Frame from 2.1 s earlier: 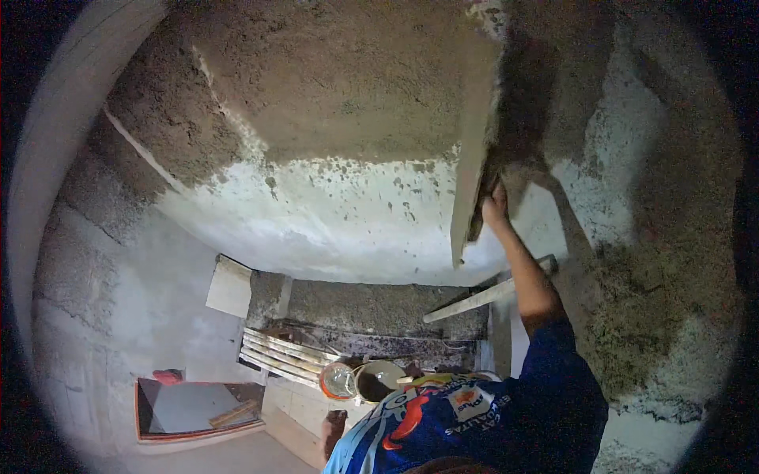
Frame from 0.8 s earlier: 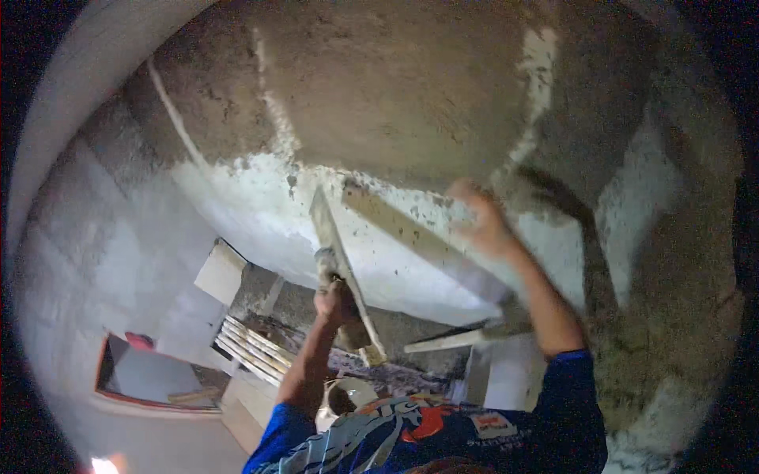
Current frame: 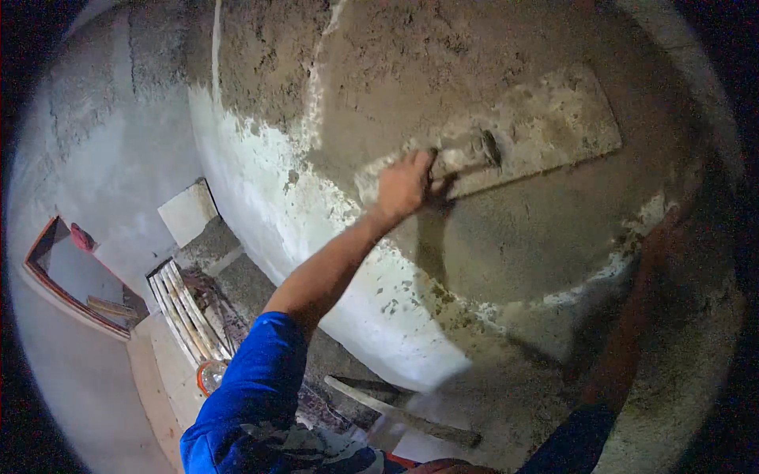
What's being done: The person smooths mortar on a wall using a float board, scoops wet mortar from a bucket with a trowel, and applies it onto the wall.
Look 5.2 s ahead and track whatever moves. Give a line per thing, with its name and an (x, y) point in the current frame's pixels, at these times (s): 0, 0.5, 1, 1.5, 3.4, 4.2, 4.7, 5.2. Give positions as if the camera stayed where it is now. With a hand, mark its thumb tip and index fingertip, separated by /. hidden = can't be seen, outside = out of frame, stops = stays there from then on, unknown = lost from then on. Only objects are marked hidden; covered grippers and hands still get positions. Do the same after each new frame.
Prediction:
long rectangular mortar-covered float board: (498, 136) (314, 90) (326, 81) (458, 98) (510, 90) (581, 85) (564, 137) (532, 62)
left hand: (437, 178)/(425, 155) (310, 106)/(290, 106) (326, 88)/(305, 82) (439, 145)/(417, 130) (416, 123)/(417, 104) (535, 48)/(543, 31) (494, 100)/(519, 86) (475, 24)/outside
right hand: (680, 203)/(701, 207) (679, 206)/(698, 208) (680, 214)/(696, 214) (676, 219)/(690, 218) (662, 226)/(676, 213) (680, 229)/(698, 223) (679, 233)/(696, 228) (677, 229)/(693, 221)

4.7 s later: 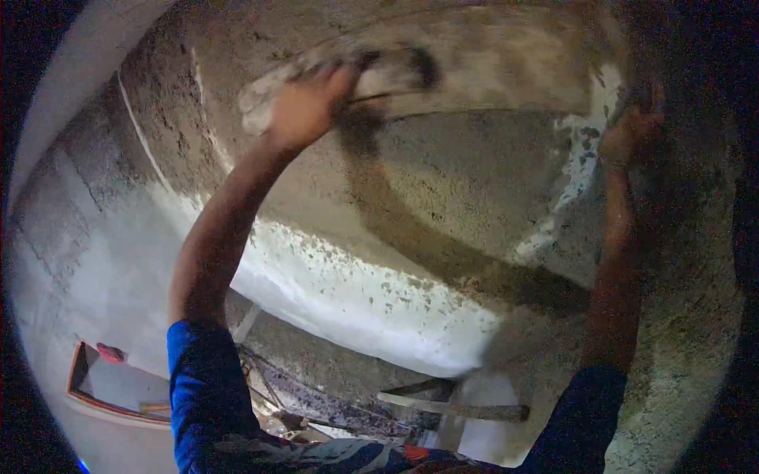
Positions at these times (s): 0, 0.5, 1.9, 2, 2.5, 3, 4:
long rectangular mortar-covered float board: (433, 69) (354, 18) (434, 96) (431, 86) (265, 66) (239, 109) (283, 362)
left hand: (336, 80)/(350, 51) (276, 26)/outside (382, 142)/(358, 112) (371, 133)/(354, 102) (258, 90)/(235, 83) (225, 94)/(211, 88) (286, 403)/(270, 399)
right hand: (638, 100)/(656, 83) (629, 94)/(647, 76) (622, 86)/(640, 81) (631, 91)/(639, 74) (636, 98)/(651, 82) (622, 97)/(631, 74) unknown

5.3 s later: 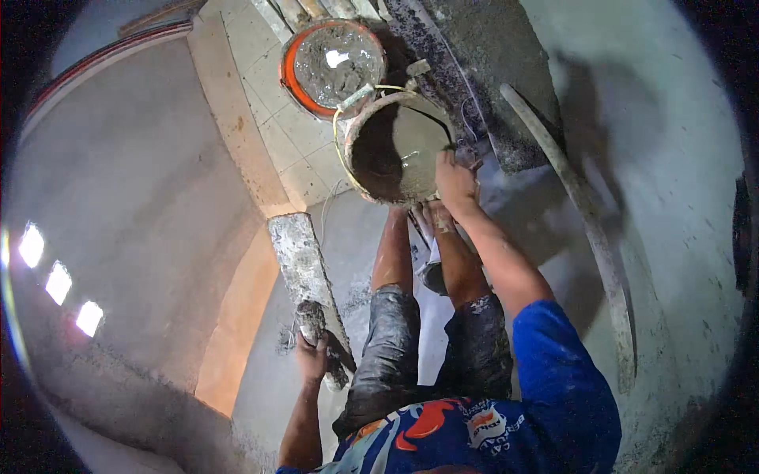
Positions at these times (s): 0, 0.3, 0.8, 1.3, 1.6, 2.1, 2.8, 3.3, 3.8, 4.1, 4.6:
long rectangular mortar-covered float board: (310, 290) (304, 283) (302, 290) (284, 261) (262, 230) (274, 258) (307, 294) (308, 298) (309, 276) (292, 253) (269, 223)
pointed metal trowel with wooden handle: (441, 145) (425, 146) (416, 157) (556, 246) hidden hidden (440, 108) (392, 132) (458, 160) hidden hidden
left hand: (326, 336)/(314, 329) (324, 331)/(312, 323) (321, 335)/(309, 328) (331, 299)/(311, 279) (354, 283)/(325, 249) (308, 321)/(287, 302) (321, 342)/(307, 332) (326, 344)/(319, 338) (332, 330)/(315, 314) (333, 300)/(308, 275) (307, 293)/(286, 265)
right hand: (441, 169)/(441, 159) (437, 174)/(436, 169) (446, 190)/(446, 173) (586, 294)/(594, 273) unknown

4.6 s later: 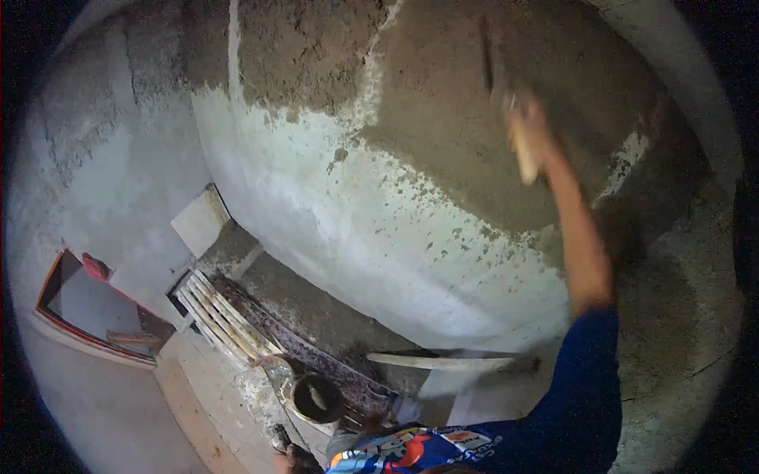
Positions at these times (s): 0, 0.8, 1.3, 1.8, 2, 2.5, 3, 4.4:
long rectangular mortar-covered float board: (268, 417) (301, 468) (302, 473) (295, 471) (291, 458) (264, 400) (283, 425) (301, 472)
pointed metal trowel with wooden handle: (498, 83) (327, 387) (312, 399) (315, 395) (324, 382) (350, 199) (466, 307) (318, 404)
left hand: (292, 445)/(281, 444) outside outside outside (316, 473)/(304, 472) (299, 431)/(287, 428) (300, 460)/(287, 461) outside
right hand: (504, 106)/(509, 105) (337, 388)/(334, 385) (324, 398)/(322, 397) (337, 399)/(337, 396) (351, 389)/(353, 387) (423, 226)/(413, 212) (474, 331)/(479, 329) (333, 406)/(331, 403)

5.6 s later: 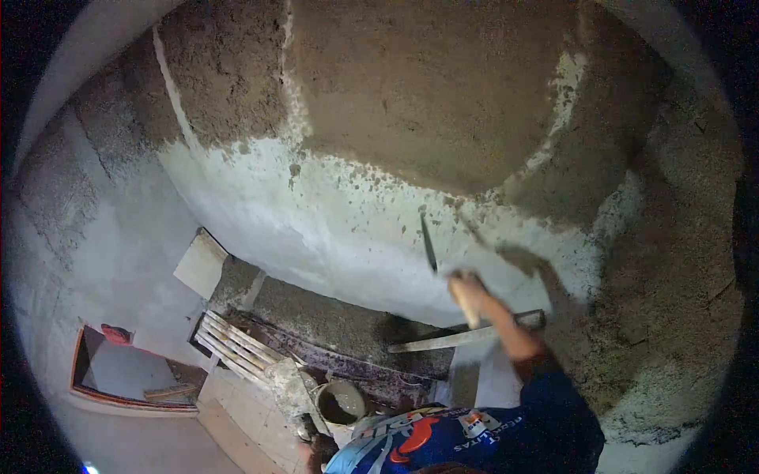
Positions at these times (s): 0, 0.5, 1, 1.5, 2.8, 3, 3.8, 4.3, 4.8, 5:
long rectangular mortar-covered float board: (296, 405) (340, 285) (484, 78) (450, 34) (322, 52) (334, 46) (460, 44) (372, 58) (455, 64) (348, 69)
pointed metal trowel with wooden handle: (432, 255) (612, 110) (588, 62) (591, 63) (589, 63) (594, 65) (588, 64) (589, 65) (587, 64) (596, 69)
left hand: (319, 434)/(310, 432) (342, 325)/(324, 316) (464, 122)/(440, 105) (452, 69)/(424, 45) (313, 32)/(285, 39) (324, 29)/(298, 36) (456, 74)/(429, 52) (377, 55)/(355, 56) (433, 107)/(417, 90) (354, 71)/(326, 69)
right hand: (448, 275)/(453, 283) (600, 140)/(609, 131) (595, 89)/(607, 87) (598, 90)/(606, 89) (594, 90)/(606, 91) (600, 87)/(610, 91) (593, 84)/(602, 87) (598, 87)/(602, 84) (595, 87)/(602, 84) (600, 96)/(611, 98)

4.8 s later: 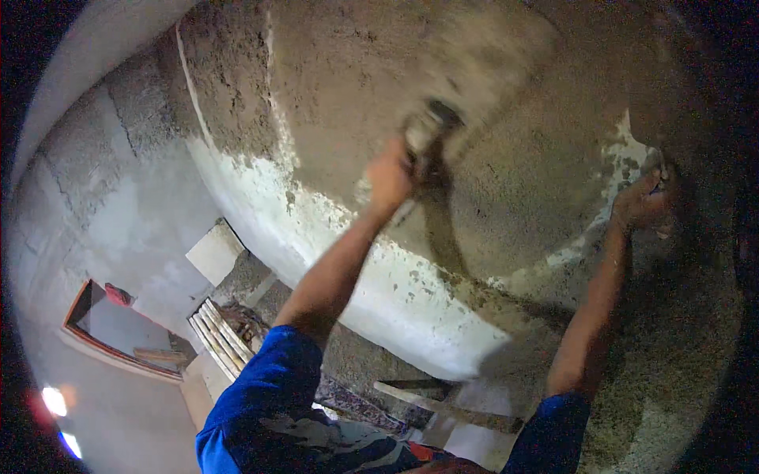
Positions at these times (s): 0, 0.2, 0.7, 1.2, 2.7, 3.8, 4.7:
long rectangular mortar-covered float board: (460, 101) (322, 98) (363, 108) (374, 146) (377, 196) (235, 372) (264, 413)
pointed metal trowel with wooden handle: (653, 124) (663, 133) (660, 133) (663, 130) hidden (664, 165) (402, 469)
left hand: (420, 159)/(401, 134) (327, 101)/(298, 96) (364, 134)/(333, 121) (385, 180)/(355, 171) (373, 186)/(361, 189) (242, 393)/(220, 383) (258, 429)/(248, 423)
right hand: (660, 166)/(669, 160) (663, 178)/(675, 182) (656, 180)/(671, 186) (656, 176)/(676, 180) (675, 183)/(698, 188) (660, 166)/(678, 168) outside

